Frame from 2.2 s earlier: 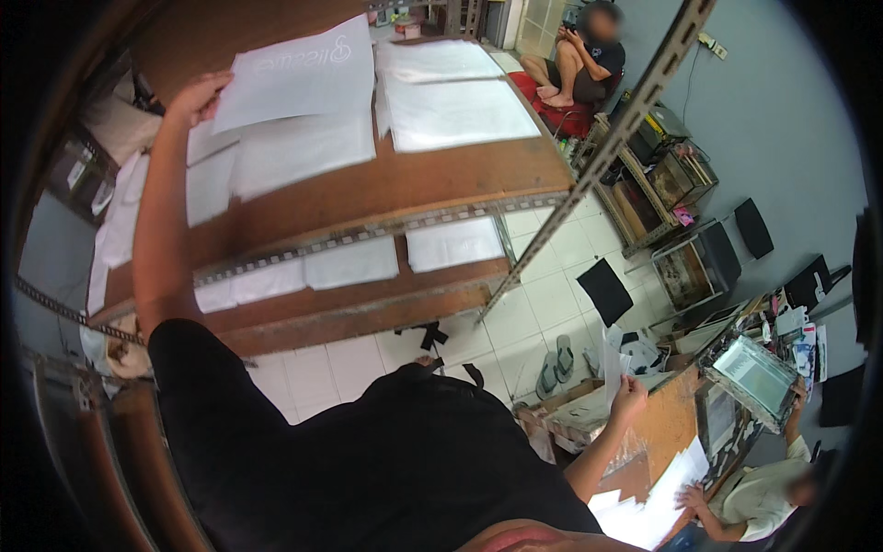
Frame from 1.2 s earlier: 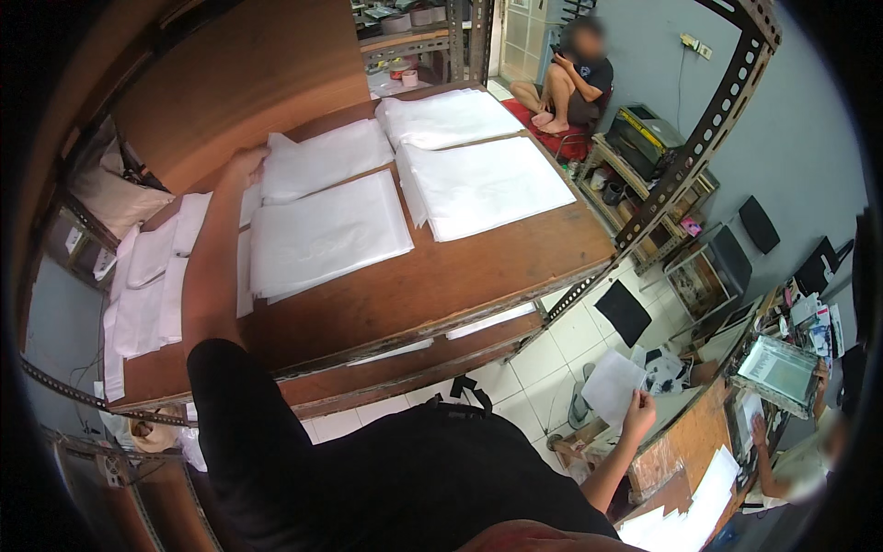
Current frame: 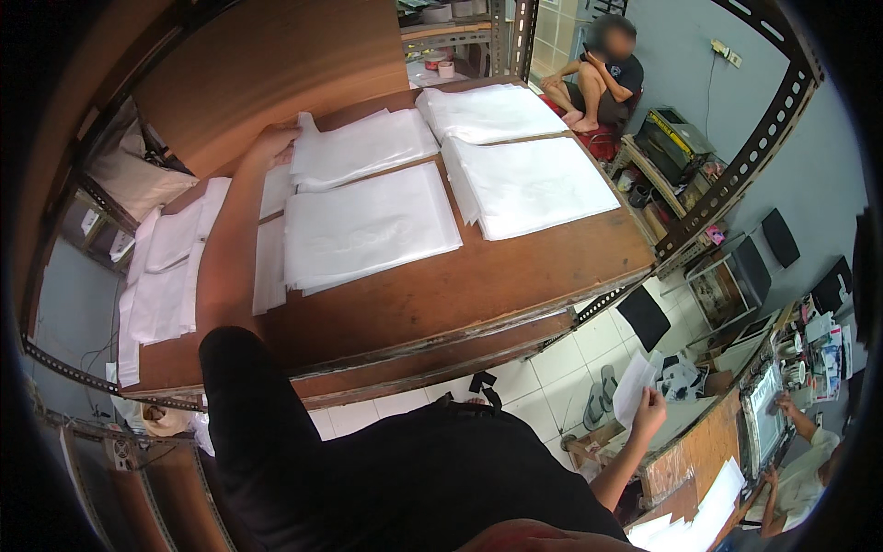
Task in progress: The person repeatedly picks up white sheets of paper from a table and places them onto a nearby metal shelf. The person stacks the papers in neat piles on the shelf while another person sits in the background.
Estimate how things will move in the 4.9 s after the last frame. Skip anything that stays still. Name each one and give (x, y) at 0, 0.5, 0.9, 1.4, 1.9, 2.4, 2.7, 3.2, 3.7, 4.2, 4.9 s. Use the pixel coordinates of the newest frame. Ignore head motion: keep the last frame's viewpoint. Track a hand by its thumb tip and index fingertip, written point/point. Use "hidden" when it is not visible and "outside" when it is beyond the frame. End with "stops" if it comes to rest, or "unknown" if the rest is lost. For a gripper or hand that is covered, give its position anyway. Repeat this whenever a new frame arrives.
white printed sheet: (356, 146) (307, 111) (272, 221) (267, 527) outside hidden hidden hidden (156, 533) outside outside
white printed sheet: (633, 389) (619, 384) (624, 386) (592, 377) (493, 430) (382, 464) (349, 472) (353, 470) (348, 476) (336, 485) (338, 474)
left hand: (301, 129)/(303, 133) (279, 70)/(293, 60) (172, 165)/(190, 146) outside unknown
right hand: (648, 389)/(649, 391) (640, 387)/(641, 389) (632, 379)/(633, 379) (583, 395)/(586, 393) (491, 431)/(492, 427) (384, 463)/(386, 458) (363, 465)/(365, 461) (359, 464)/(362, 460) (354, 468)/(356, 464) (342, 475)/(343, 471) (342, 469)/(345, 464)

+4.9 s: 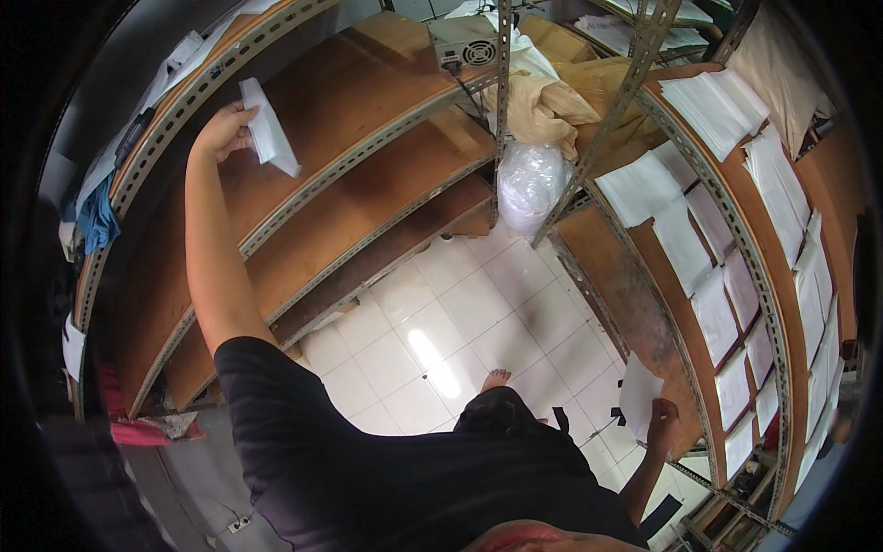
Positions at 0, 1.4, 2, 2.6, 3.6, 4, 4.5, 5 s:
white printed sheet: (270, 128) hidden hidden (270, 169) stops
white printed sheet: (639, 396) (663, 430) outside outside hidden hidden hidden hidden
white printed sheet: hidden hidden hidden outside outside outside (667, 548) outside
left hand: (259, 110)/(262, 108) (477, 209)/(481, 196) (642, 503)/(633, 501) (714, 502)/(711, 495) (845, 354)/(841, 351) unknown
right hand: (657, 405)/(659, 403) (651, 431)/(652, 431) (624, 547)/(628, 547) outside outside outside outside outside

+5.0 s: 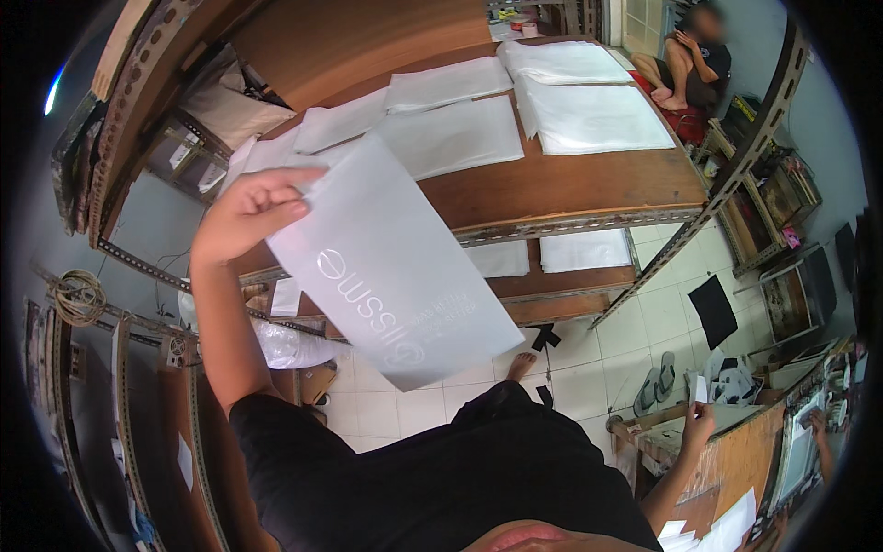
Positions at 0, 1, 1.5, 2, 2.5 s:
white printed sheet: (390, 262) (291, 383) (190, 410) (183, 399) (176, 392)
white printed sheet: (700, 393) (634, 382) (551, 407) (467, 422) (496, 409)
left hand: (301, 208)/(317, 191) (240, 397)/(243, 386) (174, 427)/(179, 424) (176, 419)/(177, 419) (259, 251)/(268, 254)
right hand: (695, 404)/(697, 405) (646, 382)/(651, 382) (562, 402)/(567, 401) (482, 428)/(491, 428) (528, 421)/(535, 420)

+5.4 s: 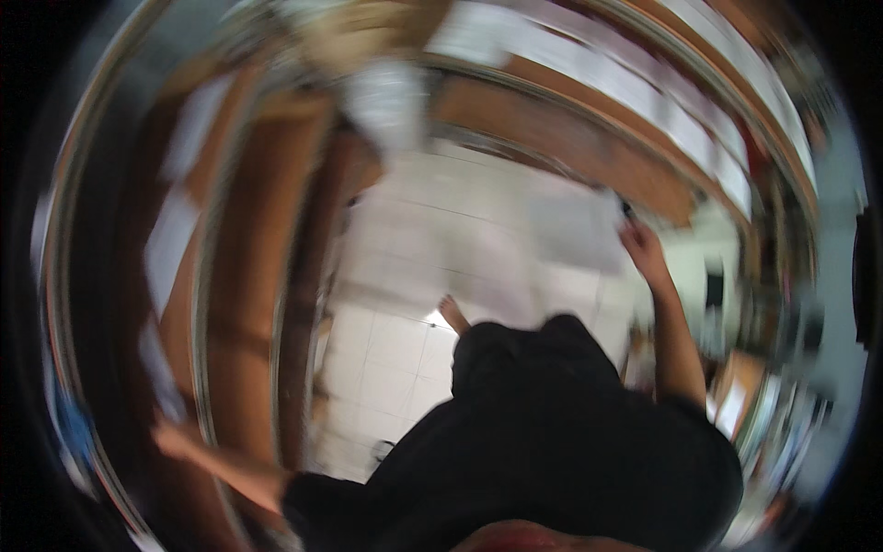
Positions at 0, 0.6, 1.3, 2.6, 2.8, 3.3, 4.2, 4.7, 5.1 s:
white printed sheet: (574, 232) (692, 286) (696, 307) (697, 25) (693, 45) (738, 64) stops
white printed sheet: (160, 370) hidden hidden hidden hidden hidden hidden hidden (166, 404)
white printed sheet: hidden (761, 389) (728, 383) (754, 326) (750, 314) (747, 292) (788, 375) (806, 316) (850, 274)
white printed sheet: hidden hidden hidden hidden hidden hidden (686, 443) (658, 458) (723, 424)
left hand: (159, 417)/(157, 417) (713, 310)/(703, 307) (727, 289)/(726, 284) (708, 9)/(705, 11) (704, 22)/(696, 20) (760, 84)/(757, 76) (751, 299)/(746, 296) (750, 257)/(746, 255) (771, 160)/(763, 155)
right hand: (622, 231)/(624, 232) (706, 324)/(706, 323) (735, 397)/(734, 397) (771, 329)/(771, 328) (770, 317)/(770, 317) (763, 297)/(764, 296) (705, 448)/(704, 448) (693, 453)/(691, 456) (745, 422)/(746, 421)

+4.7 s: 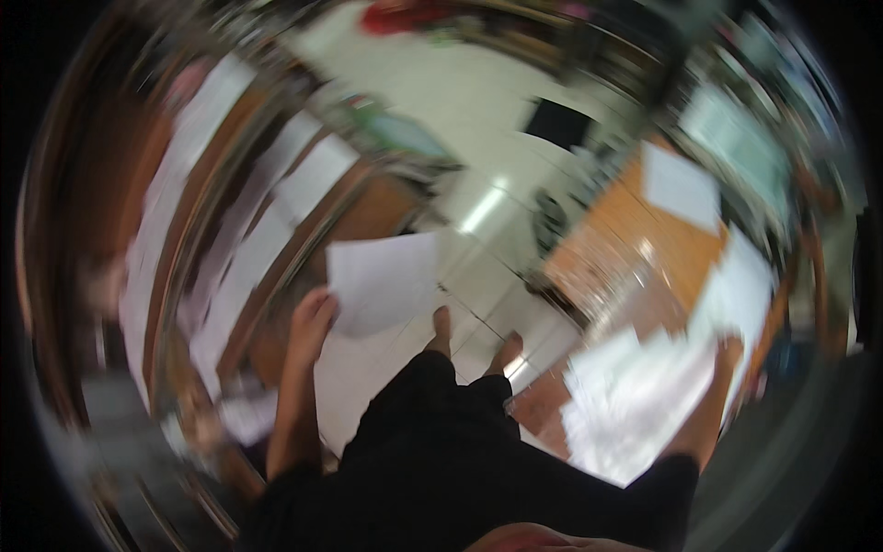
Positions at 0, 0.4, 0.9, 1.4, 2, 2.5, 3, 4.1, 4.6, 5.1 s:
white printed sheet: (382, 282) (157, 375) (52, 325) (77, 291) (76, 289) (76, 289) (76, 289) hidden hidden hidden
white printed sheet: (669, 386) (670, 342) (459, 235) (410, 230) (387, 237) (390, 254) (387, 277) (278, 390) (261, 442) (268, 429)
white printed sheet: (147, 183) (147, 183) (147, 183) (147, 183) (147, 183) (144, 187) (99, 238) (222, 545) outside outside
left hand: (327, 306)/(331, 301) (171, 349)/(176, 343) (100, 296)/(103, 296) (122, 273)/(123, 270) (120, 275)/(118, 275) (140, 209)/(138, 217) (99, 243)/(102, 243) outside/(231, 551) outside (224, 511)/(221, 507)
right hand: (714, 329)/(716, 332) (708, 297)/(709, 292) (508, 237)/(513, 233) (436, 239)/(441, 234) (414, 243)/(418, 237) (415, 264)/(421, 260) (411, 299)/(415, 293) (278, 389)/(277, 385) (254, 440)/(254, 436) (266, 417)/(270, 412)

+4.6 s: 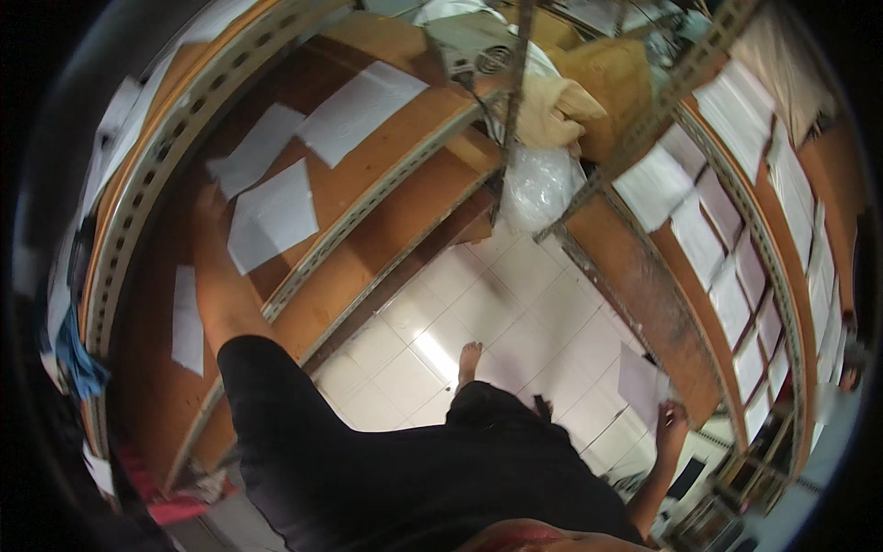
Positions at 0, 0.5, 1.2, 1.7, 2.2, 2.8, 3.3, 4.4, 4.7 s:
white printed sheet: (643, 388) (673, 440) (675, 539) (730, 502) (826, 316) (816, 274) hidden hidden hidden
white printed sheet: (257, 149) (424, 293) hidden hidden hidden hidden hidden hidden hidden
white printed sheet: hidden hidden hidden outside outside (722, 540) (719, 535) (696, 503) (724, 489)
left hand: (217, 184)/(219, 178) (556, 287)/(556, 270) (689, 539)/(691, 538) (752, 504)/(750, 500) (851, 318)/(846, 315) (833, 263)/(829, 253) (806, 447)/(816, 436) (719, 496)/(718, 491) (742, 485)/(742, 479)
right hand: (664, 408)/(666, 406) (689, 455)/(688, 453) outside outside outside outside (708, 546)/(710, 546) outside outside

